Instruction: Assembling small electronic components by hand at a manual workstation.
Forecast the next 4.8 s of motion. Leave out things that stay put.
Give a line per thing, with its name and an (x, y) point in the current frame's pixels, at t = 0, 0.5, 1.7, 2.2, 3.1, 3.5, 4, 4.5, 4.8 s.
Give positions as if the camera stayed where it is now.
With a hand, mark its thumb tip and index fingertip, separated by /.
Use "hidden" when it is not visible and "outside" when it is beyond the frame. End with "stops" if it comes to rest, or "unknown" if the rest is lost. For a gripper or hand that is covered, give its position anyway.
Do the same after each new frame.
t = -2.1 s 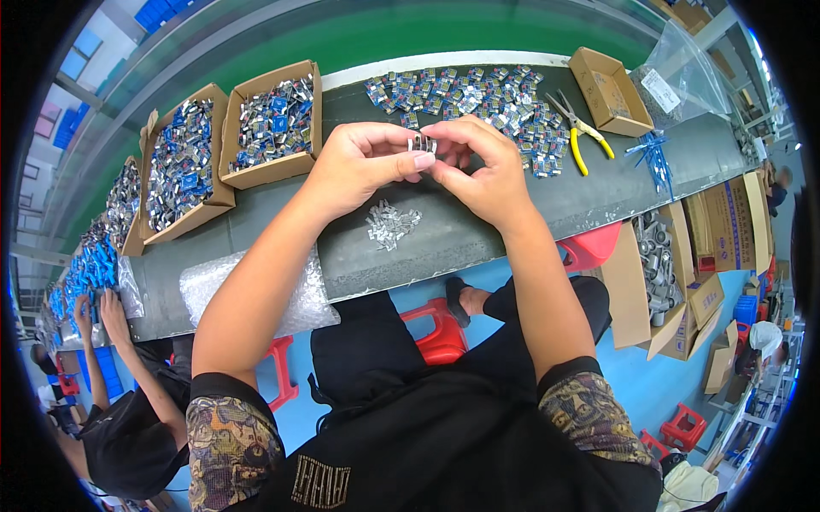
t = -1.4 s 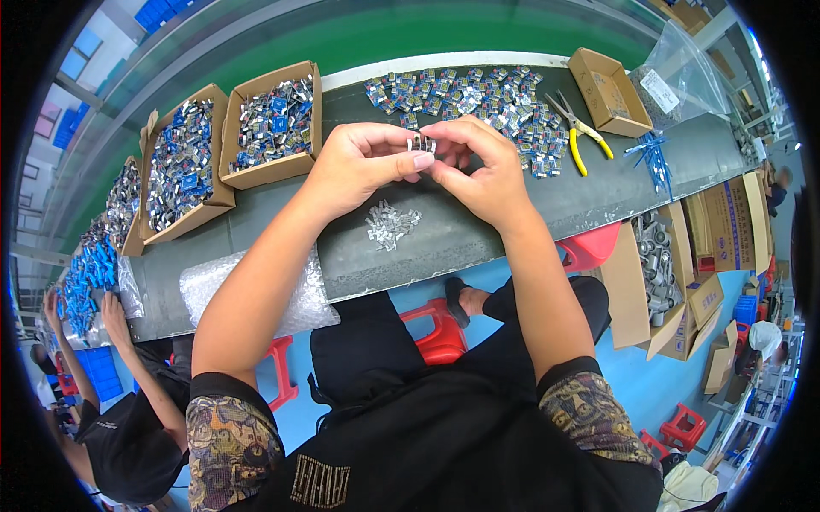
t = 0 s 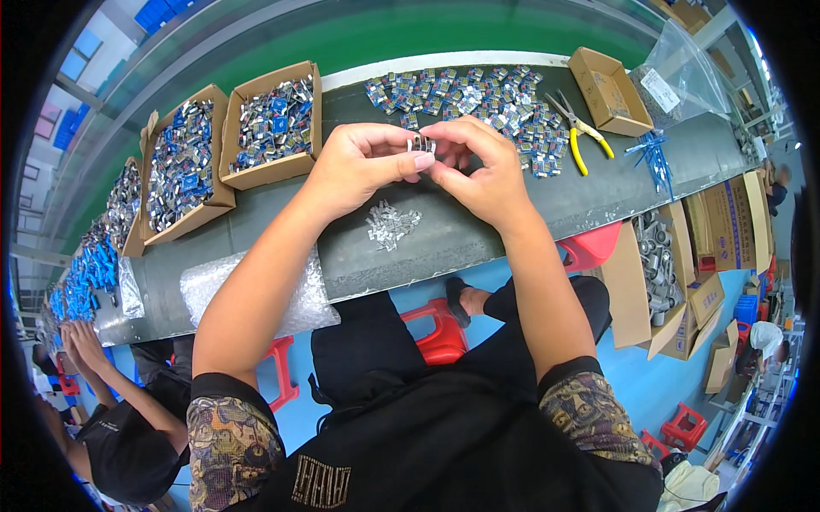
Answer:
small blue circuit board: (422, 145) (405, 123) (407, 124) (426, 144) (410, 119) (408, 128) (418, 132) (424, 141) (431, 160)
tiny silver metal piece: hidden hidden hidden hidden hidden hidden hidden (453, 200) (464, 176)
left hand: (420, 159)/(424, 149) (410, 133)/(410, 130) (402, 120)/(415, 128) (425, 141)/(434, 151) (414, 131)/(415, 127) (423, 139)/(423, 128) (429, 144)/(429, 132) (435, 157)/(438, 143) (440, 175)/(445, 159)
right hand: (432, 164)/(428, 134) (427, 173)/(431, 110) (433, 162)/(434, 118) (427, 168)/(428, 126) (464, 195)/(468, 172) (439, 219)/(435, 202) (440, 220)/(439, 207) (461, 195)/(464, 187) (472, 181)/(472, 169)

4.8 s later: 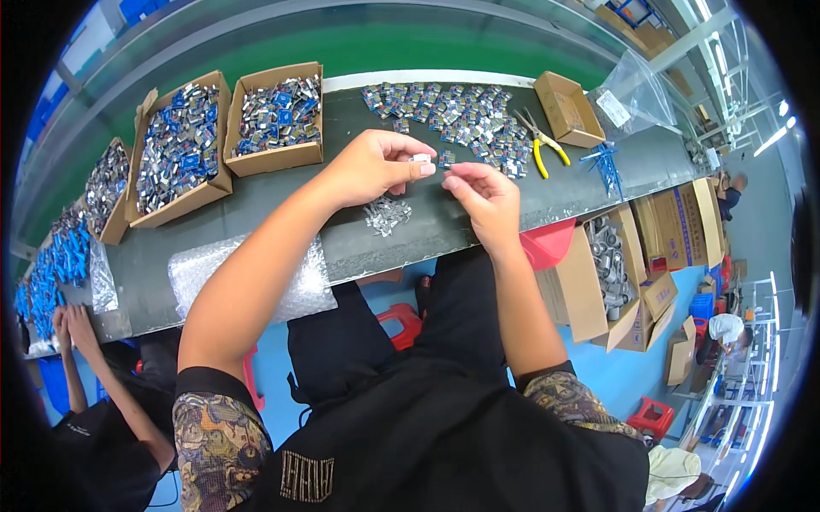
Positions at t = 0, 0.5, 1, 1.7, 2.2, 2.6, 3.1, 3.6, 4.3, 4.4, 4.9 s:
small blue circuit board: (422, 160) (414, 95) (372, 325) (432, 340) (435, 338) (439, 340) (436, 341) (430, 339) (426, 346) (425, 345) (412, 336)
tiny silver metal piece: (447, 175) (406, 224) (350, 292) (447, 330) (444, 328) (444, 329) (443, 331) (442, 332) (434, 337) (433, 336) hidden
left hand: (431, 172)/(432, 160) (410, 98)/(417, 93) (384, 346)/(360, 278) (424, 354)/(422, 329) (435, 356)/(438, 331) (434, 352)/(438, 329) (430, 353)/(434, 331) (425, 352)/(427, 332) (417, 357)/(421, 337) (416, 356)/(421, 337) (412, 346)/(412, 333)
right hand: (455, 179)/(454, 170) (306, 296)/(297, 288) (363, 301)/(364, 286) (454, 329)/(447, 321) (450, 332)/(443, 324) unknown

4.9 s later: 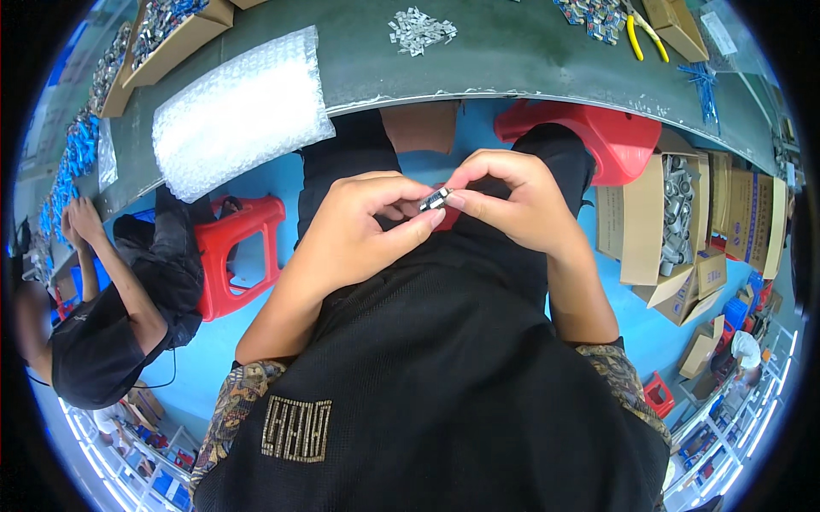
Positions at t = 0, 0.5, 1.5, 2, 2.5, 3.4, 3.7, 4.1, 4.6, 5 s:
small blue circuit board: (434, 200) (428, 152) (417, 127) (412, 123) (412, 124) (408, 122) (405, 114) (432, 161) hidden hidden
left hand: (431, 212)/(435, 195) (419, 170)/(428, 159) (409, 146)/(415, 167) (411, 127)/(415, 151) (409, 135)/(418, 151) (401, 137)/(413, 154) (405, 126)/(406, 150) (423, 159)/(425, 167) (349, 120)/(353, 121) (399, 423)/(434, 403)
right hand: (456, 197)/(455, 190) (444, 175)/(441, 183) (429, 139)/(433, 162) (424, 133)/(423, 157) (425, 134)/(417, 153) (422, 134)/(420, 155) (422, 127)/(420, 148) (444, 170)/(444, 189) (425, 138)/(417, 141) (425, 140)/(425, 139)

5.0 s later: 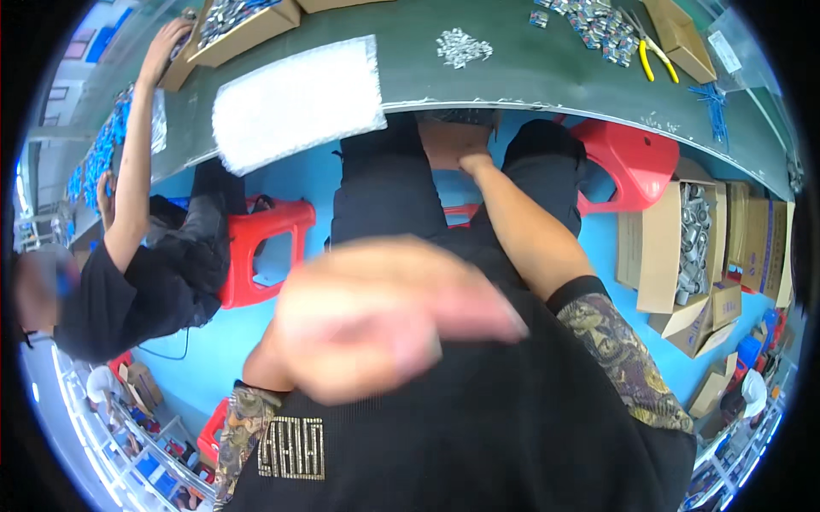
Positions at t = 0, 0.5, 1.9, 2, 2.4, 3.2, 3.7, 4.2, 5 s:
small blue circuit board with digit display: hidden hidden hidden hidden hidden hidden hidden outside (401, 102)
left hand: (418, 330)/(451, 323) (458, 223)/(467, 215) (145, 77)/(143, 76) (148, 73)/(148, 72) (88, 98)/(98, 83) (226, 175)/(249, 170) (432, 241)/(435, 236) (471, 206)/(467, 193) (378, 116)/(393, 77)
right hand: (453, 158)/(452, 158) (426, 226)/(435, 215) (283, 198)/(282, 195) (276, 205)/(275, 203) (291, 239)/(290, 239) (441, 221)/(441, 224) (461, 188)/(457, 186) outside (401, 125)/(396, 61)

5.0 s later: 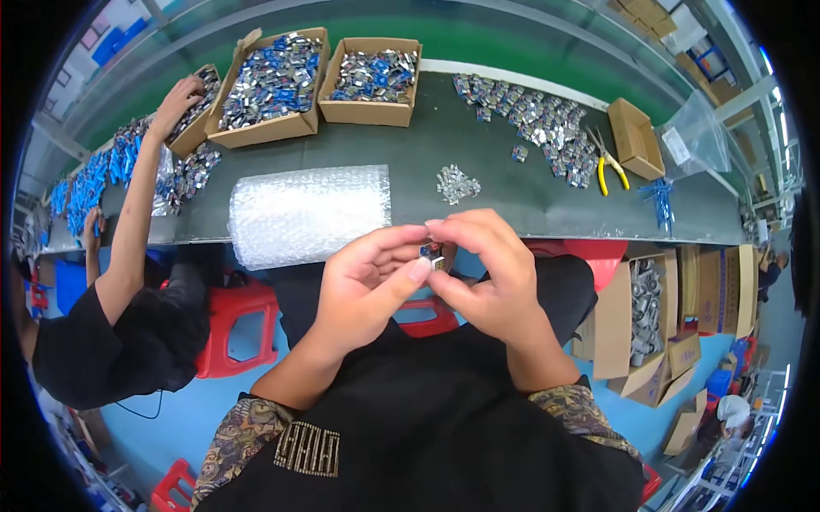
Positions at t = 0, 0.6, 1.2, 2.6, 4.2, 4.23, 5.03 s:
small blue circuit board with digit display: (433, 255) (505, 286) (501, 293) (447, 136) (471, 195) (464, 204) (440, 213)
left hand: (415, 265)/(424, 227) (488, 304)/(504, 258) (484, 294)/(504, 263) (438, 132)/(439, 121) (464, 187)/(451, 153) (460, 192)/(452, 163) (442, 212)/(439, 208)
right hand: (429, 271)/(438, 225) (496, 302)/(522, 268) (496, 316)/(524, 282) (487, 316)/(499, 283) (475, 208)/(474, 186) (471, 214)/(469, 191) (481, 213)/(485, 202)

